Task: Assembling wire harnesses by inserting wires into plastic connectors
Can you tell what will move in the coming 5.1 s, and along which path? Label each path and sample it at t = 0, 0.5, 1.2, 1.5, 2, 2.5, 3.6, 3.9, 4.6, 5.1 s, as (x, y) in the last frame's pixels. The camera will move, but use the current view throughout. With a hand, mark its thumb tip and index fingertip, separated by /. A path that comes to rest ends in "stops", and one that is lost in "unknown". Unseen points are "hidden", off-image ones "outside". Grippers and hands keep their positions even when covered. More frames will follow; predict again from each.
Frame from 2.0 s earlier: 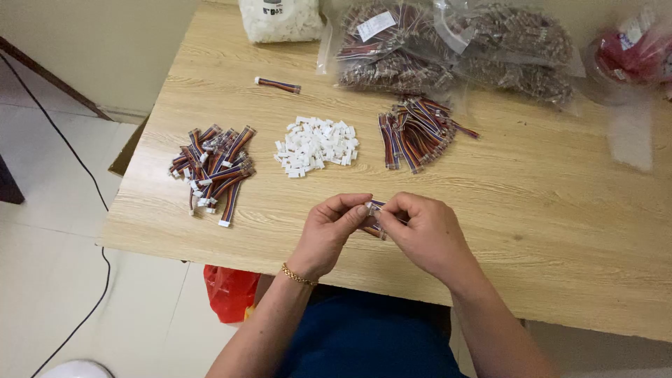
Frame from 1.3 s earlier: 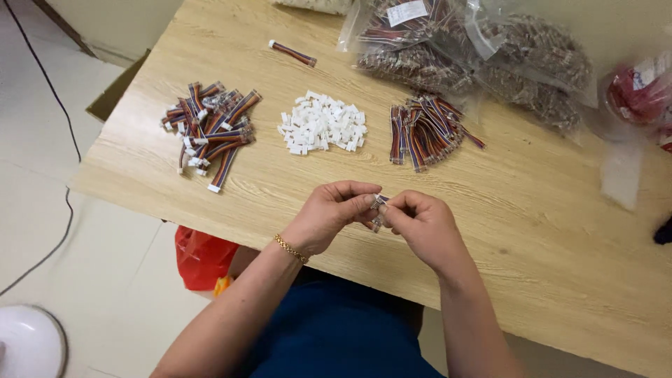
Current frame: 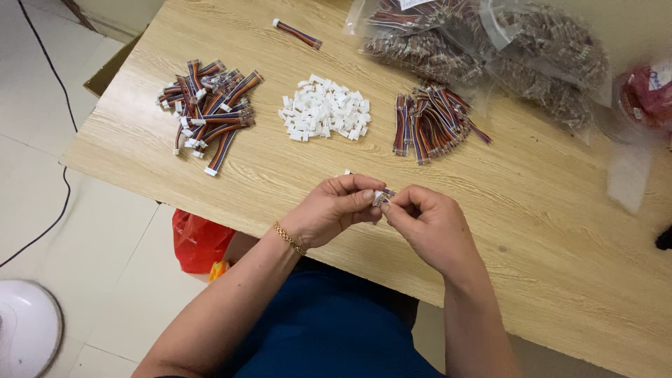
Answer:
multicolored ribbon wire: (387, 195) (389, 199) (387, 205) (386, 206) (390, 208) (388, 204) (388, 189) (387, 187) (389, 181) (394, 179)
white plastic connector: (378, 196) (380, 198) (375, 200) (374, 201) (378, 202) (378, 197) (379, 183) (378, 182) (379, 174) (381, 172)
left hand: (372, 195)/(381, 188) (375, 196)/(381, 189) (369, 198)/(377, 191) (369, 197)/(376, 191) (374, 201)/(381, 191) (381, 201)/(387, 184) (379, 189)/(384, 176) (374, 184)/(379, 171) (376, 176)/(379, 166) (373, 181)/(377, 164)
right hand: (388, 208)/(386, 212) (389, 212)/(389, 217) (389, 210)/(389, 216) (384, 211)/(386, 218) (388, 212)/(389, 219) (389, 209)/(388, 214) (395, 190)/(392, 201) (393, 188)/(396, 197) (391, 184)/(385, 187) (392, 179)/(389, 192)

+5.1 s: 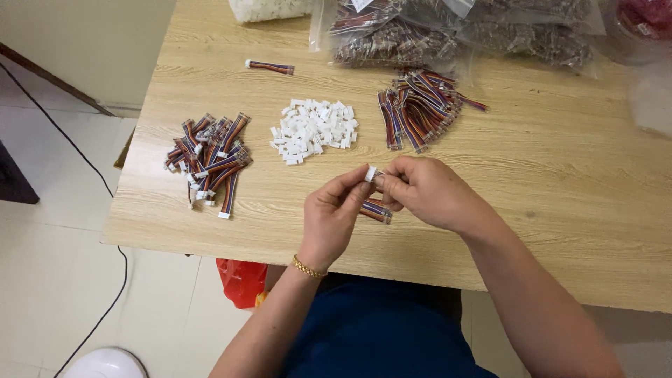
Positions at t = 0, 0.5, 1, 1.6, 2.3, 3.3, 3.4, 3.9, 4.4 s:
right hand: (379, 179)/(382, 191) (371, 179)/(374, 191) (366, 185)/(367, 174) (369, 187)/(370, 154) (374, 193)/(369, 173) (376, 179)/(372, 182) (375, 178)/(374, 184) (381, 183)/(381, 190) (378, 188)/(380, 193)

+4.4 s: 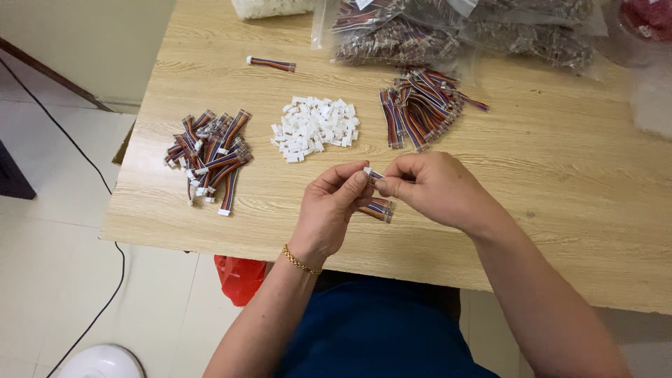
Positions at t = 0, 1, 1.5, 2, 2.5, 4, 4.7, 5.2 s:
right hand: (382, 186)/(384, 191) (374, 181)/(374, 190) (376, 178)/(375, 190) (378, 188)/(382, 196) (373, 183)/(374, 193) (383, 182)/(384, 189) (380, 178)/(380, 187) (381, 172)/(376, 173)

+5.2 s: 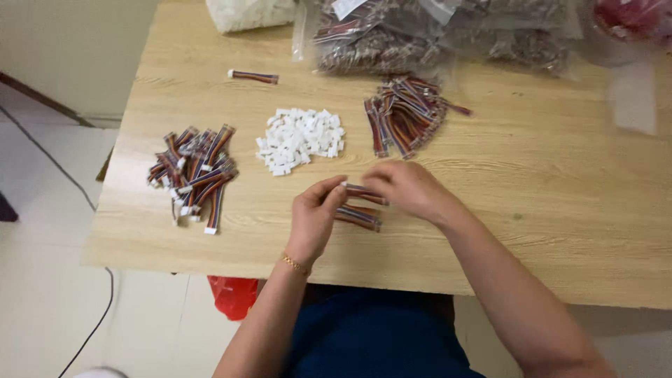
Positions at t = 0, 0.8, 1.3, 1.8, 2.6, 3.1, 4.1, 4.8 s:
multicolored ribbon wire: hidden (398, 129) (391, 164) (388, 174) (392, 183) (395, 192) (370, 210) (384, 181)
left hand: (341, 187)/(342, 177) (338, 192)/(337, 169) (384, 163)/(384, 155) (381, 188)/(388, 188) (387, 195)/(395, 201) (367, 200)/(370, 203) (370, 211)/(371, 211) (345, 149)/(338, 146)
right hand: (367, 183)/(362, 183) (407, 146)/(417, 131) (404, 160)/(397, 155) (396, 163)/(396, 172) (400, 176)/(404, 183) (417, 186)/(419, 156) (374, 211)/(372, 216) (383, 179)/(383, 188)

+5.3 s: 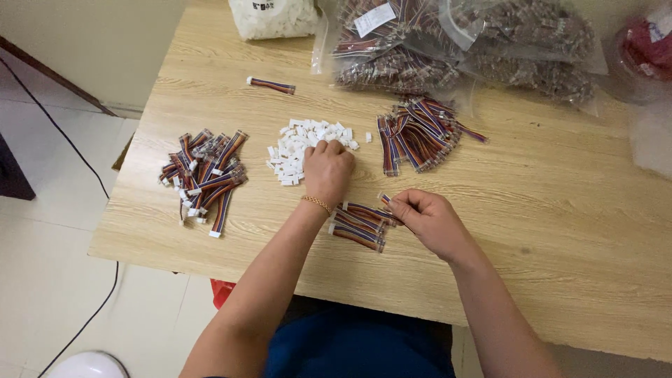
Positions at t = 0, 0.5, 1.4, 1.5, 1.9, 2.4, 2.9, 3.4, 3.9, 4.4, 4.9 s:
multicolored ribbon wire: (392, 204) (387, 210) (376, 231) stops
white plastic connector: hidden (366, 196) (358, 221) (359, 223) stops
left hand: (351, 161)/(348, 161) (358, 192)/(370, 183) (351, 218)/(364, 207) (352, 219)/(365, 206) (354, 223)/(367, 211) (354, 221)/(367, 211) (356, 222)/(368, 212) (356, 222)/(365, 211) (353, 223)/(365, 210) (359, 227)/(368, 212) (356, 227)/(365, 213)
right hand: (390, 201)/(388, 211) (381, 205)/(378, 214) (380, 237)/(382, 248) (384, 238)/(385, 248) (383, 237)/(384, 249) (385, 235)/(386, 247) (384, 237)/(385, 249) (382, 237)/(383, 249) (383, 238)/(384, 249) stops

